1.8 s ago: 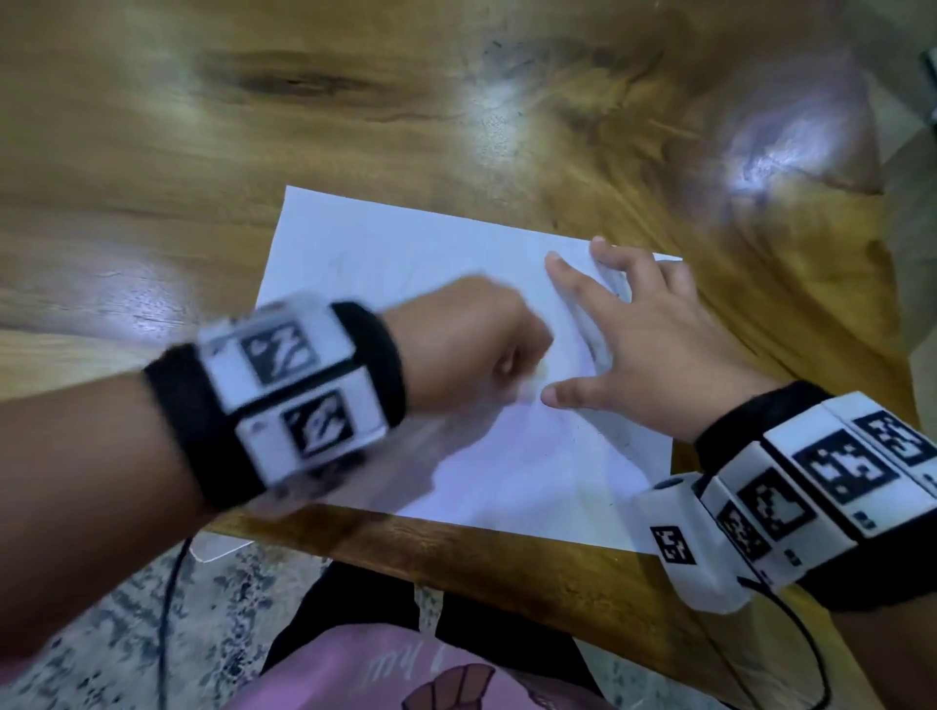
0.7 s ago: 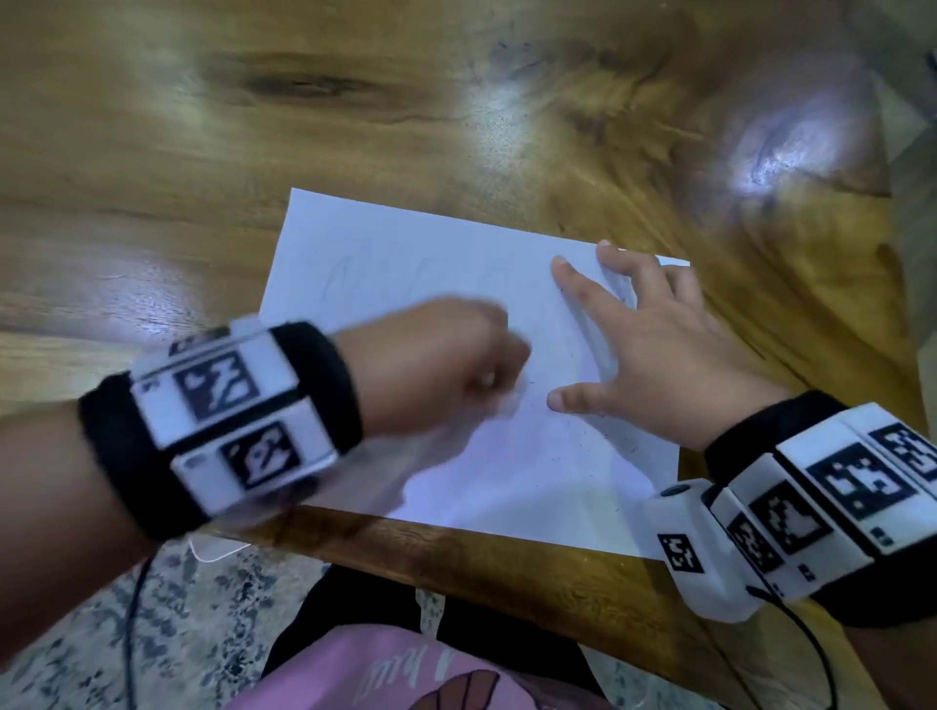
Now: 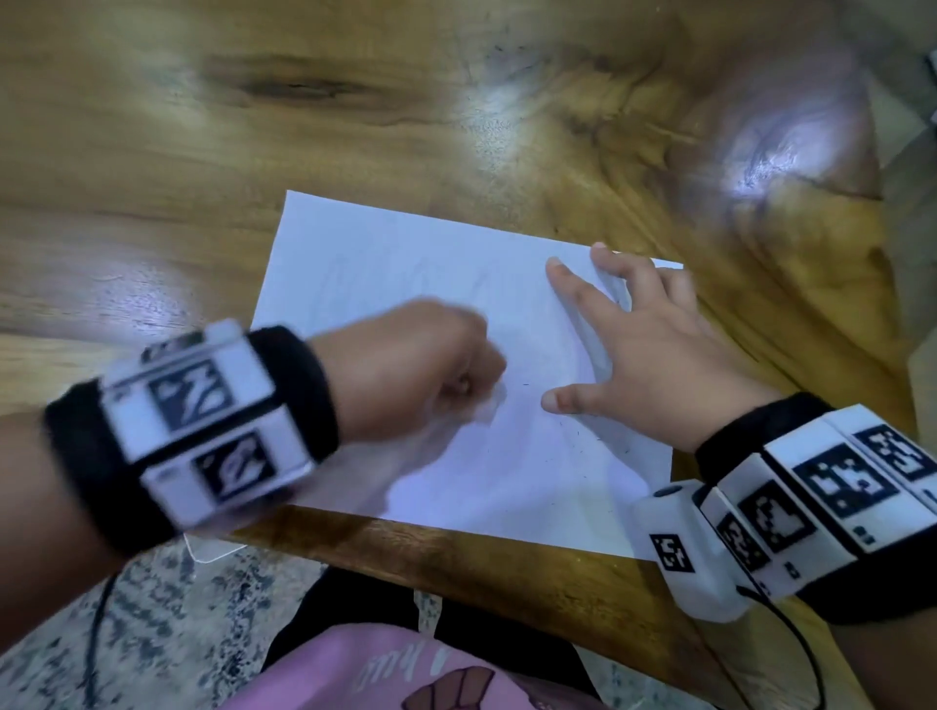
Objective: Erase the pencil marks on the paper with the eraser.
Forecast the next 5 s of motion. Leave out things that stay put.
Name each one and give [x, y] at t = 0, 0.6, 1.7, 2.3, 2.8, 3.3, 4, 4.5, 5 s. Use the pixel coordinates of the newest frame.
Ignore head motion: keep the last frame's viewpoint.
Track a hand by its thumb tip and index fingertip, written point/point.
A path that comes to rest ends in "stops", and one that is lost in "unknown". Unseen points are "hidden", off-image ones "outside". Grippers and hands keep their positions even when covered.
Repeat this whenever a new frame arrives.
small white eraser: [485, 408] [489, 314] [500, 245] [477, 270] [482, 263] [447, 346] [480, 263] [477, 332] [480, 336]
left hand: [495, 402]/[466, 401] [493, 319]/[489, 306] [490, 232]/[497, 229] [476, 274]/[482, 259] [483, 270]/[490, 261] [440, 331]/[452, 330] [467, 263]/[479, 261] [477, 326]/[478, 321] [474, 335]/[476, 330]
right hand: [533, 399]/[547, 252] [500, 394]/[513, 243] [500, 399]/[513, 248] [502, 396]/[509, 247] [502, 396]/[504, 244] [501, 398]/[498, 245] [501, 398]/[517, 240] stops

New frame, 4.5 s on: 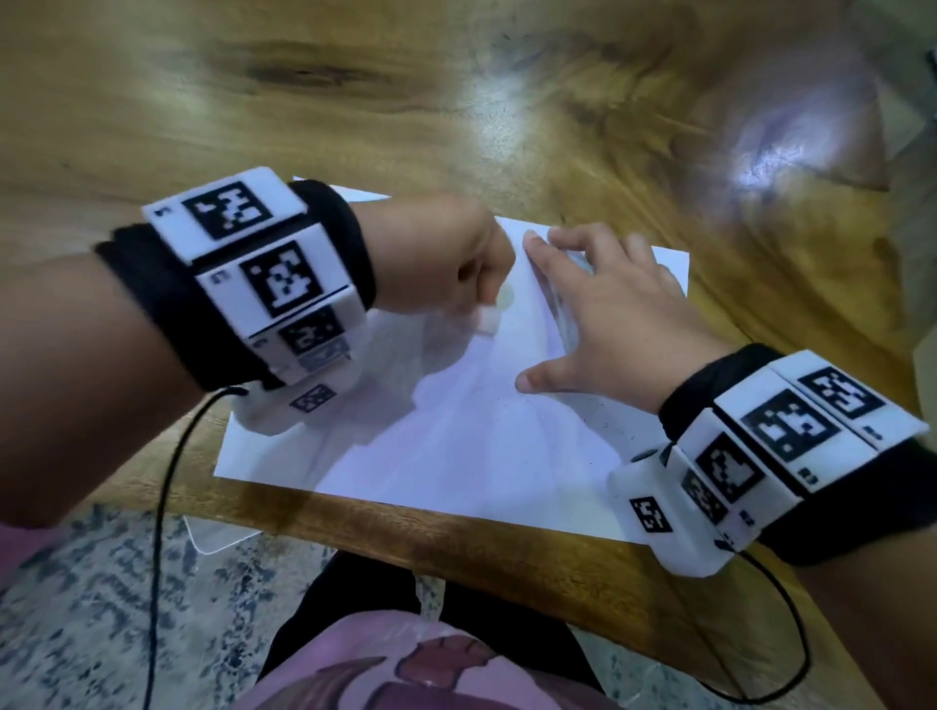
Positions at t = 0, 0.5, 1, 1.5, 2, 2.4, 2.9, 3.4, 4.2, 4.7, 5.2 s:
small white eraser: [485, 319] [487, 323] [491, 333] [505, 353] [463, 444] [476, 433] [503, 368] [507, 453] [436, 440] [477, 350] [443, 409]
left hand: [485, 313]/[486, 308] [481, 322]/[484, 317] [508, 327]/[491, 327] [516, 355]/[514, 342] [458, 423]/[464, 426] [474, 420]/[486, 420] [519, 363]/[501, 359] [503, 444]/[496, 447] [428, 425]/[428, 425] [475, 345]/[462, 349] [445, 407]/[436, 394]
right hand: [508, 385]/[524, 228] [508, 384]/[524, 229] [510, 380]/[521, 228] [523, 356]/[524, 226] [524, 355]/[525, 226] [524, 355]/[525, 225] [523, 353]/[524, 226] [523, 352]/[524, 225] [522, 354]/[523, 223] [523, 352]/[523, 224] [479, 350]/[467, 224]

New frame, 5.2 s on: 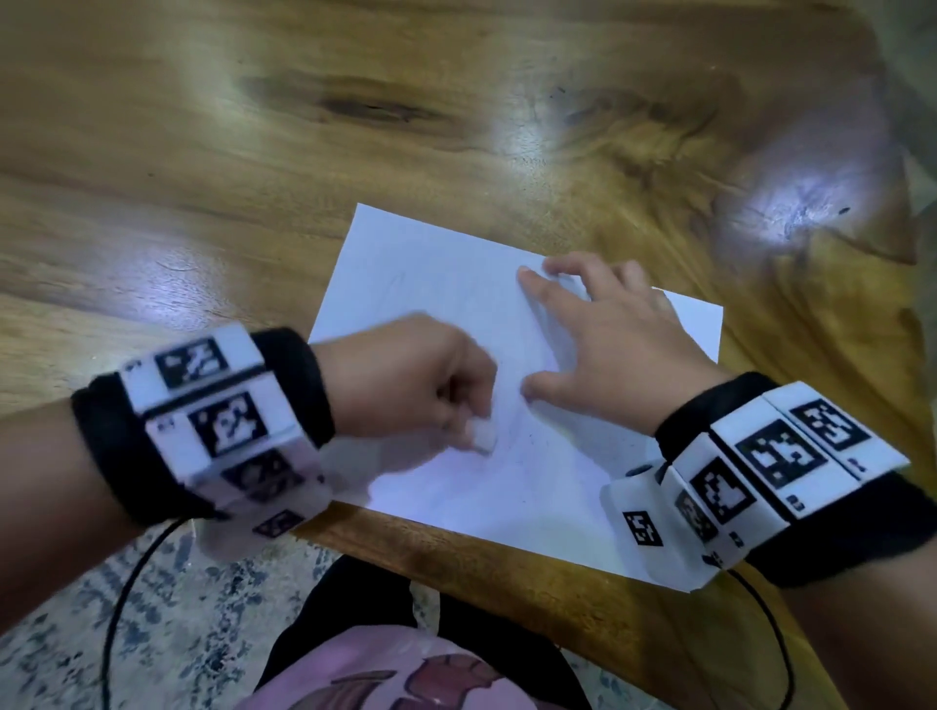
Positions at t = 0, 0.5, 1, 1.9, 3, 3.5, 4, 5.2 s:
small white eraser: [482, 436] [471, 348] [501, 301] [481, 253] [456, 403] [458, 404] [500, 331] [492, 370]
left hand: [484, 435]/[476, 422] [472, 337]/[470, 330] [494, 289]/[497, 283] [477, 259]/[479, 247] [456, 399]/[439, 395] [459, 396]/[431, 399] [510, 327]/[505, 315] [505, 376]/[499, 368]
right hand: [518, 382]/[516, 262] [492, 388]/[514, 256] [491, 388]/[516, 256] [491, 389]/[505, 261] [491, 389]/[508, 258] [491, 385]/[508, 257] [515, 392]/[511, 264] [514, 390]/[510, 261]

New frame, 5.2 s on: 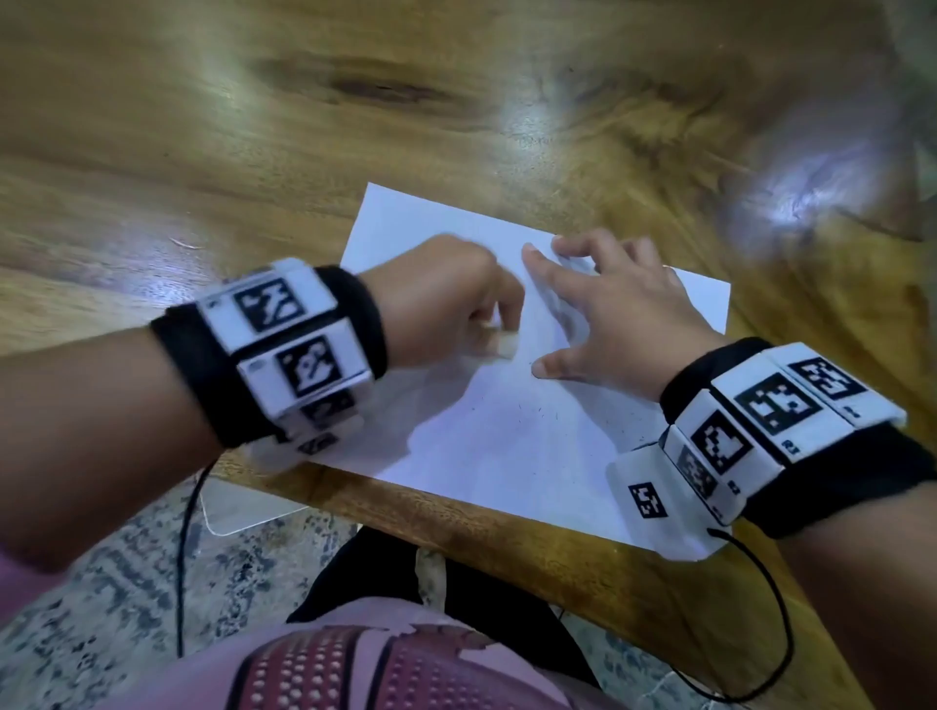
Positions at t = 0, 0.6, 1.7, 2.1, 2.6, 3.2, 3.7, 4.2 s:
small white eraser: [504, 344] [498, 449] [449, 294] [466, 278] [458, 312] [462, 230] [459, 227] [448, 236]
left hand: [517, 350]/[511, 343] [489, 436]/[491, 445] [448, 296]/[453, 278] [466, 273]/[464, 275] [452, 302]/[458, 298] [462, 231]/[466, 223] [461, 218]/[465, 207] [439, 230]/[445, 227]
right hand: [525, 366]/[521, 238] [526, 365]/[521, 239] [491, 351]/[512, 241] [468, 350]/[496, 221] [469, 350]/[495, 222] [468, 351]/[488, 224] stops

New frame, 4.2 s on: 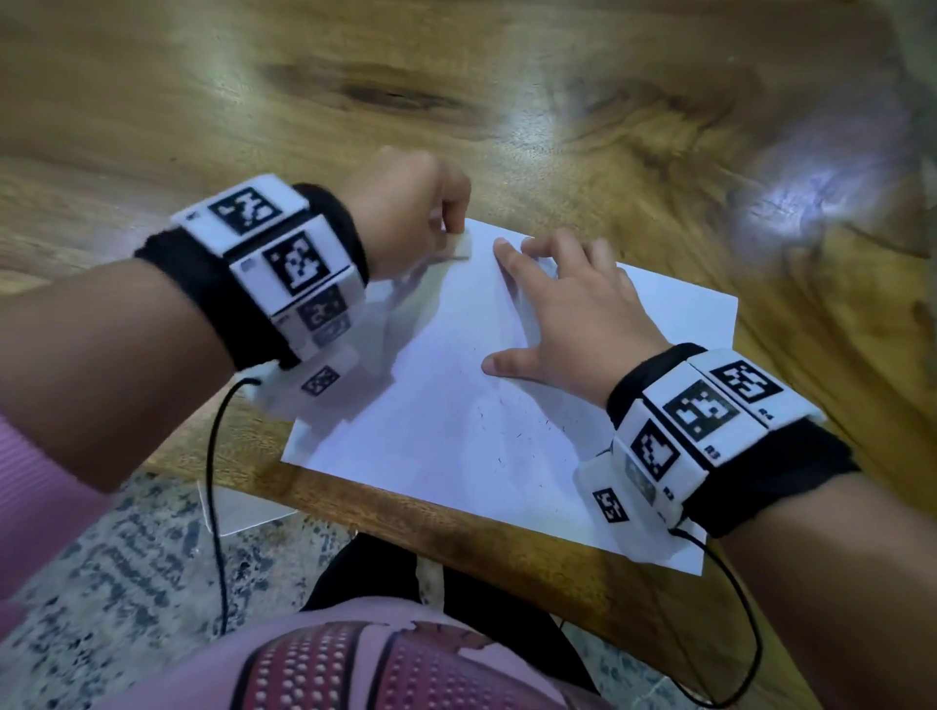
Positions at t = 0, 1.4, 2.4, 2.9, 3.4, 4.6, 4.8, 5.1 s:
small white eraser: [457, 246] [477, 313] [441, 404] [473, 344] [483, 342] [499, 408] [451, 426] [433, 425]
left hand: [448, 240]/[454, 237] [476, 309]/[483, 297] [445, 398]/[449, 387] [473, 339]/[482, 333] [483, 343]/[487, 335] [507, 397]/[486, 406] [460, 425]/[457, 419] [433, 421]/[414, 421]
right hand: [476, 361]/[495, 233] [478, 362]/[503, 244] [492, 347]/[505, 242] [490, 347]/[504, 239] [493, 348]/[504, 240] [511, 346]/[502, 239] stops

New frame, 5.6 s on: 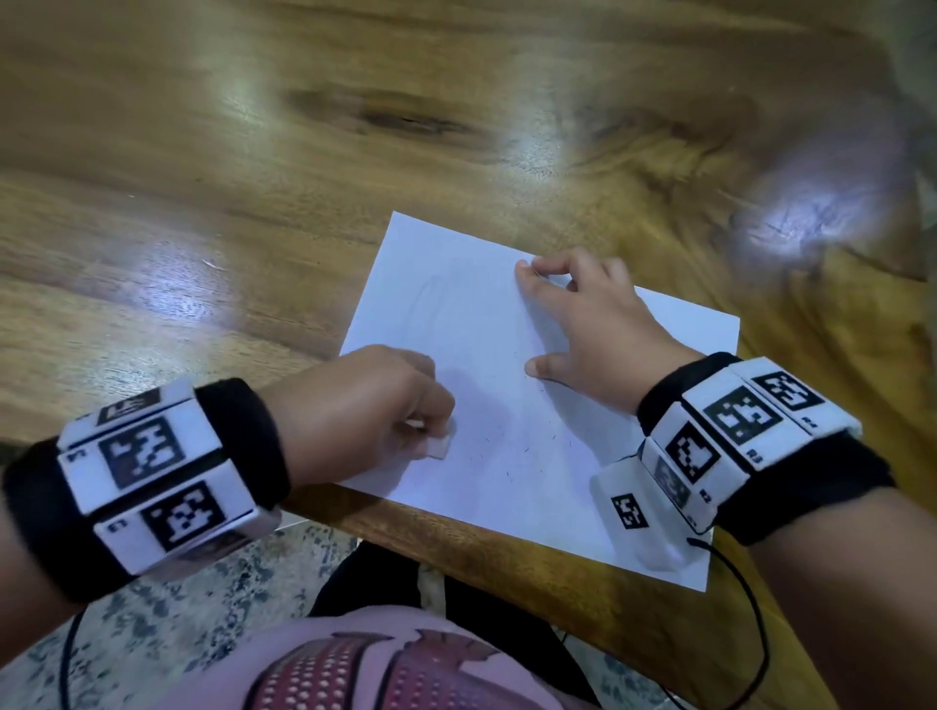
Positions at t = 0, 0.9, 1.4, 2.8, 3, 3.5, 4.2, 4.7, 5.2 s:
small white eraser: [436, 445] [441, 303] [440, 301] [429, 276] [429, 272] [423, 285] [422, 333] [429, 383] [431, 390]
left hand: [436, 442]/[435, 448] [436, 295]/[445, 287] [434, 289]/[443, 283] [436, 276]/[435, 267] [425, 269]/[431, 264] [428, 279]/[421, 274] [431, 327]/[425, 313] [430, 370]/[433, 369] [431, 390]/[433, 381]
right hand: [522, 360]/[514, 257] [459, 363]/[474, 247] [460, 361]/[475, 245] [459, 362]/[452, 254] [459, 361]/[454, 254] [459, 359]/[455, 253] [458, 363]/[458, 253] [471, 369]/[476, 250] [480, 367]/[478, 247]

